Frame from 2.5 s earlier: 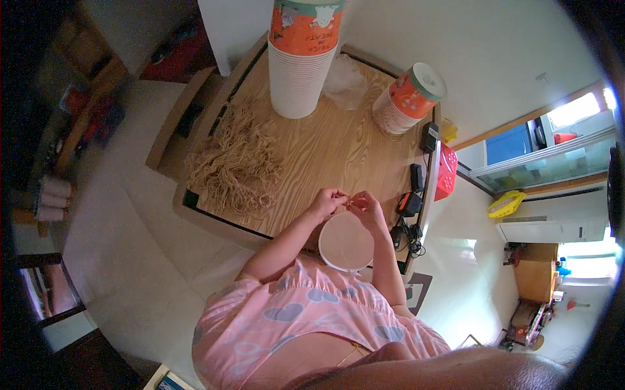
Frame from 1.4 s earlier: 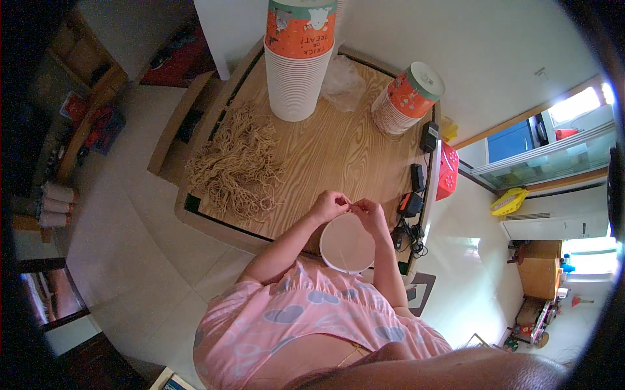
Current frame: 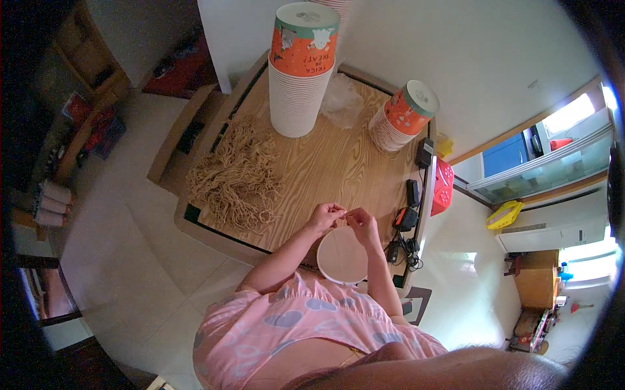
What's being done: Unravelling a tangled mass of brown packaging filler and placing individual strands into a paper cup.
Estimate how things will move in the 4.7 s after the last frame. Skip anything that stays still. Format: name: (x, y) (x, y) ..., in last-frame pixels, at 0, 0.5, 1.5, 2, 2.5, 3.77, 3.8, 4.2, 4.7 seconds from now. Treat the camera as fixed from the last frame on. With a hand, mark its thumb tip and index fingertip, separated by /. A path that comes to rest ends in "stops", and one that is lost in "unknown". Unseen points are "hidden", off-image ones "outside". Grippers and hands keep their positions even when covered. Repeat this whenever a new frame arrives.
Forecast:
orange and green paper cup: (343, 255) (339, 255) (337, 252) (337, 253) (336, 253) (332, 250) (331, 249) stops
left hand: (344, 211)/(344, 212) (344, 205)/(342, 206) (342, 201)/(339, 201) (341, 204)/(340, 204) (337, 207)/(337, 201) (339, 212)/(338, 210) (339, 214)/(337, 212) (334, 211)/(331, 211) (332, 214)/(331, 214)

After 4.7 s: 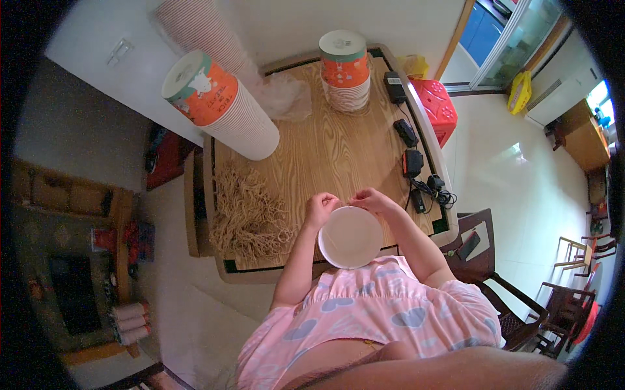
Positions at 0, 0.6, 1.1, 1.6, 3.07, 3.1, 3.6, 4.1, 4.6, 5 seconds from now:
orange and green paper cup: (350, 237) (348, 238) (348, 239) (347, 238) (346, 234) (346, 234) (346, 234) (345, 223) (337, 220) (336, 200)
brown twine strand: (345, 203) (341, 208) (344, 221) (346, 224) (345, 220) (345, 220) (345, 219) (341, 196) (341, 202) (331, 199)
left hand: (337, 201)/(337, 201) (337, 210)/(338, 209) (340, 220)/(340, 219) (342, 223)/(341, 222) (341, 219)/(339, 217) (341, 219)/(339, 217) (339, 215)/(337, 214) (330, 202)/(327, 198) (338, 196)/(336, 191) (284, 199)/(284, 200)
right hand: (350, 200)/(352, 205) (344, 208)/(345, 209) (350, 220)/(353, 217) (353, 227)/(352, 219) (354, 227)/(350, 218) (354, 227)/(350, 218) (353, 225)/(353, 218) (365, 202)/(365, 191) (344, 211)/(343, 202) (336, 196)/(338, 197)

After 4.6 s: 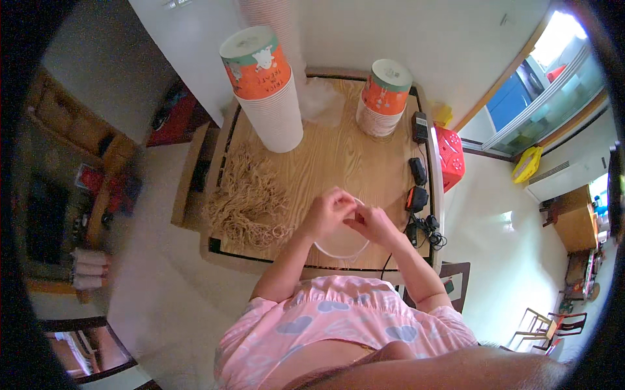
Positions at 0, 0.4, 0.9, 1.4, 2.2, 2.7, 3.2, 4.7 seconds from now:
orange and green paper cup: (342, 229) (350, 209) (343, 214) (354, 222) (358, 207) (403, 75) (398, 61) (386, 85)
left hand: (350, 207)/(349, 202) (297, 195)/(296, 196) (316, 214)/(313, 214) (330, 223)/(329, 210) (330, 208)/(331, 192) (325, 196)/(314, 183) stops
right hand: (350, 223)/(351, 214) (351, 205)/(352, 207) (357, 199)/(356, 205) (369, 207)/(369, 213) (390, 185)/(390, 176) (445, 83)/(443, 73) (431, 66)/(427, 59) (409, 94)/(407, 83)

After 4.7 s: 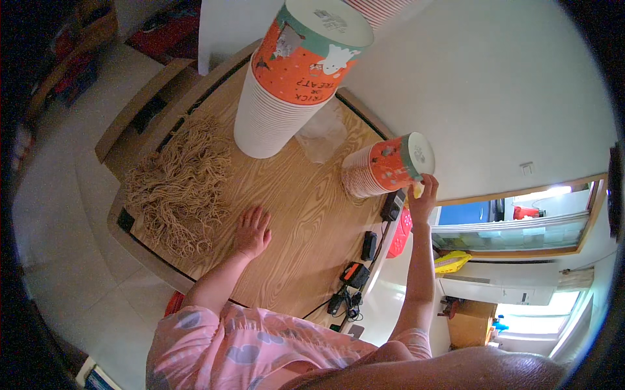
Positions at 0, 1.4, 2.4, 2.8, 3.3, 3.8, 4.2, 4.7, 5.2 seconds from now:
orange and green paper cup: (311, 49) (311, 54) (291, 230) (287, 261) (284, 266) (282, 274) (277, 278) (267, 285) (267, 285)
brown twine strand: hidden hidden hidden (206, 207) (200, 207) (112, 228) (247, 285) (282, 293) (280, 289)
left hand: (269, 232)/(267, 215) (254, 64)/(249, 70) (210, 192)/(210, 190) (214, 214)/(207, 212) (209, 180)/(211, 179) unknown
right hand: (416, 185)/(424, 176) (341, 99)/(335, 101) (327, 268)/(323, 265) (309, 289)/(307, 286) (320, 275)/(326, 265) (309, 290)/(320, 271) (305, 298)/(316, 281) (289, 303)/(292, 290) (291, 296)/(290, 296)

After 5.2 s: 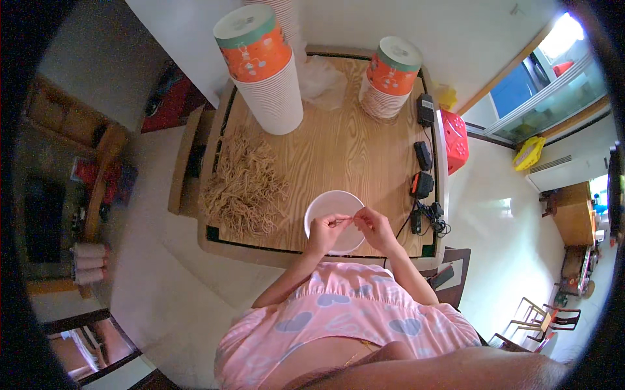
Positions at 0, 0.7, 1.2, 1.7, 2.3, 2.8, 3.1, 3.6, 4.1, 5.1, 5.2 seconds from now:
orange and green paper cup: (335, 221) (336, 223) (336, 222) (337, 222) (333, 222) (330, 220) (330, 221) (329, 224) (345, 236) (351, 236) (352, 236)
brown twine strand: (347, 219) (346, 208) (347, 207) (348, 207) (349, 207) (347, 205) (353, 200) (352, 201) (348, 199) (350, 194) (351, 194)
left hand: (347, 221)/(347, 216) (347, 204)/(346, 205) (347, 202)/(346, 204) (348, 202)/(348, 203) (349, 201)/(348, 202) (347, 202)/(345, 203) (348, 201)/(345, 200) (349, 194)/(347, 194) (347, 199)/(344, 198) (346, 191)/(344, 194) (347, 190)/(345, 193)
right hand: (358, 220)/(358, 221) (361, 209)/(361, 199) (362, 209)/(361, 199) (362, 209)/(361, 198) (359, 207)/(357, 200) (359, 199)/(354, 199) (359, 196)/(357, 197) (355, 201)/(359, 195) (356, 200)/(356, 196) (352, 210)/(356, 201) (351, 211)/(355, 202)

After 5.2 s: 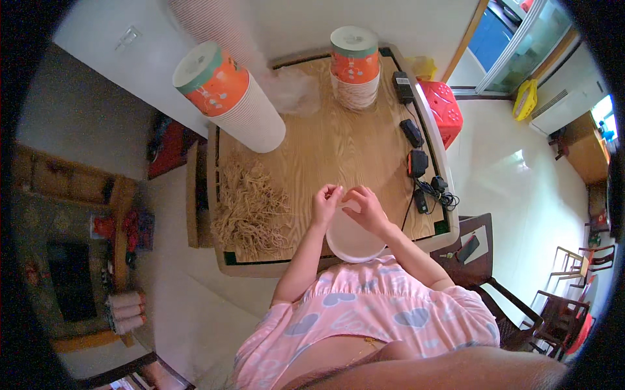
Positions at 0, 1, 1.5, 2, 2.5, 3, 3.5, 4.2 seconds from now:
right hand: (346, 208)/(347, 199) (343, 189)/(342, 188) (340, 184)/(346, 189) (341, 205)/(342, 200) (342, 198)/(344, 193) stops

